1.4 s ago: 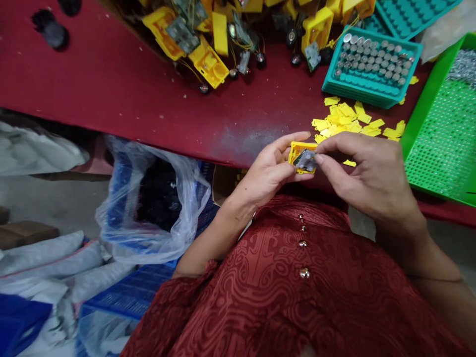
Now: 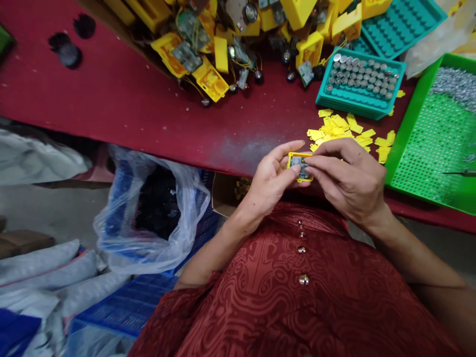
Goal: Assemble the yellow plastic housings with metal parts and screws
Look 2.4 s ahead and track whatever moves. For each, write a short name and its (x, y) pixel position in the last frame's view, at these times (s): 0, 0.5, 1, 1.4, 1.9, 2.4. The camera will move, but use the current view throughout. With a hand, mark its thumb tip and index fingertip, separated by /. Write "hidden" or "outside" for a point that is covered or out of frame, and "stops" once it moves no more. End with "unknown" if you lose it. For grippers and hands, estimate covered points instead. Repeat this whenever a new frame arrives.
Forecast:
yellow plastic housing: (300, 167) (307, 162) (343, 168) (354, 175) (356, 173) (356, 171)
small gray circuit board: (300, 168) (308, 163) (344, 168) (354, 176) (356, 174) (356, 172)
gray electric screwdriver: (468, 174) (468, 174) outside outside outside outside
left hand: (311, 166)/(303, 145) (318, 161)/(307, 140) (362, 171)/(345, 152) (376, 181)/(357, 164) (379, 175)/(357, 164) (378, 174)/(357, 163)
right hand: (310, 166)/(300, 165) (322, 170)/(316, 157) unknown

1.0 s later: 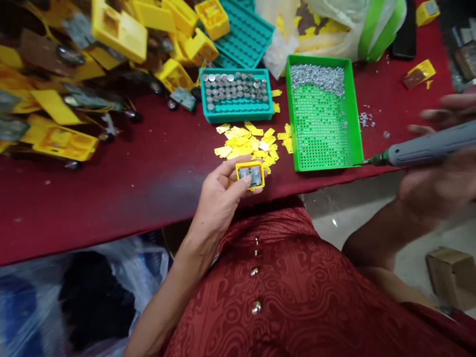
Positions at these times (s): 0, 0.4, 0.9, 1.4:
yellow plastic housing: (251, 176) (267, 176) stops
small gray circuit board: (251, 176) (268, 177) stops
gray electric screwdriver: (373, 125) (414, 104) (402, 80) (401, 85)
left hand: (262, 174)/(250, 159) (280, 176)/(270, 163) (279, 171)/(268, 163) (277, 171)/(268, 162)

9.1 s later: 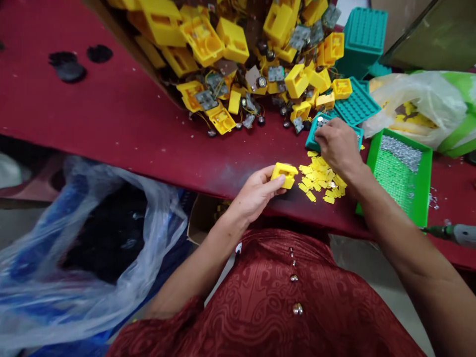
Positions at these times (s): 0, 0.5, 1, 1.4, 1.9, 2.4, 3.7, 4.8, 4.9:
yellow plastic housing: (284, 176) (280, 173) (282, 173) (280, 171) (281, 173) (287, 172) (281, 173) (298, 173) (301, 172)
left hand: (295, 177)/(291, 172) (291, 175)/(283, 166) (286, 174)/(282, 163) (285, 178)/(282, 162) (283, 180)/(284, 162) (290, 182)/(291, 163) (281, 170)/(280, 160) (304, 181)/(296, 163) (307, 179)/(298, 162)
right hand: (318, 137)/(314, 139) (324, 130)/(322, 131) (321, 131)/(317, 134) (285, 169)/(282, 171) (293, 173)/(284, 171) (291, 172)/(298, 171) (322, 133)/(319, 134) (293, 181)/(295, 180) (296, 183)/(294, 183)

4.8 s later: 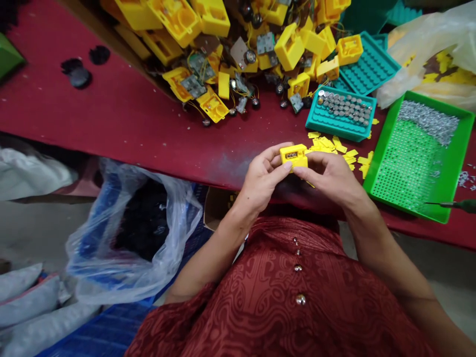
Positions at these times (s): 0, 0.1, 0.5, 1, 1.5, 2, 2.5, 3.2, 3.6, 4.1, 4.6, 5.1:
yellow plastic housing: (294, 157) (296, 156) (300, 160) (279, 164) (277, 167) (287, 167) (290, 163) (294, 164) (292, 167) (294, 175) (307, 176) (317, 175)
flat yellow battery cover: hidden hidden hidden (302, 172) (304, 169) (305, 164) (304, 155) (298, 161) (293, 163) (292, 172) (306, 172) (316, 170)
left hand: (299, 165)/(292, 146) (302, 163)/(294, 145) (305, 162)/(299, 147) (282, 167)/(282, 156) (280, 167)/(277, 155) (292, 169)/(288, 153) (294, 166)/(291, 149) (293, 172)/(298, 148) (294, 164)/(298, 156) (300, 180)/(298, 164) (316, 180)/(311, 164) (329, 184)/(322, 165)
right hand: (288, 166)/(293, 165) (289, 168)/(292, 169) (300, 165)/(302, 170) (302, 175)/(297, 173) (303, 168)/(307, 169) (305, 160)/(310, 156) (307, 156)/(305, 156) (302, 161)/(300, 161) (299, 161)/(297, 163) (297, 171)/(293, 167) (312, 169)/(308, 165) (333, 176)/(337, 176)

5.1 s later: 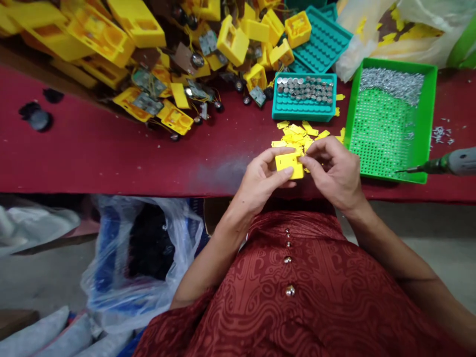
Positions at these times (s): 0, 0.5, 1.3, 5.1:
yellow plastic housing: (289, 164) (310, 166) (356, 191) (308, 182)
gray electric screwdriver: (454, 163) outside outside hidden
flat yellow battery cover: (288, 160) (310, 163) hidden hidden
left hand: (300, 170)/(294, 152) (321, 170)/(308, 156) (347, 194)/(368, 190) (319, 185)/(315, 177)
right hand: (303, 162)/(309, 161) outside outside unknown

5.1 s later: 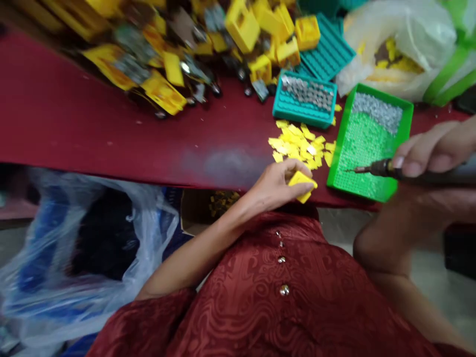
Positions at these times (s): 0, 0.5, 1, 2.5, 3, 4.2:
yellow plastic housing: hidden hidden hidden (237, 130) (194, 153) (176, 164)
circuit board with wired buzzer: hidden hidden hidden (256, 146) (225, 127) (223, 150)
left hand: (313, 189)/(309, 181) (213, 216)/(219, 210) (256, 97)/(274, 76) (252, 147)/(244, 114) (210, 162)/(186, 141) (195, 172)/(178, 152)

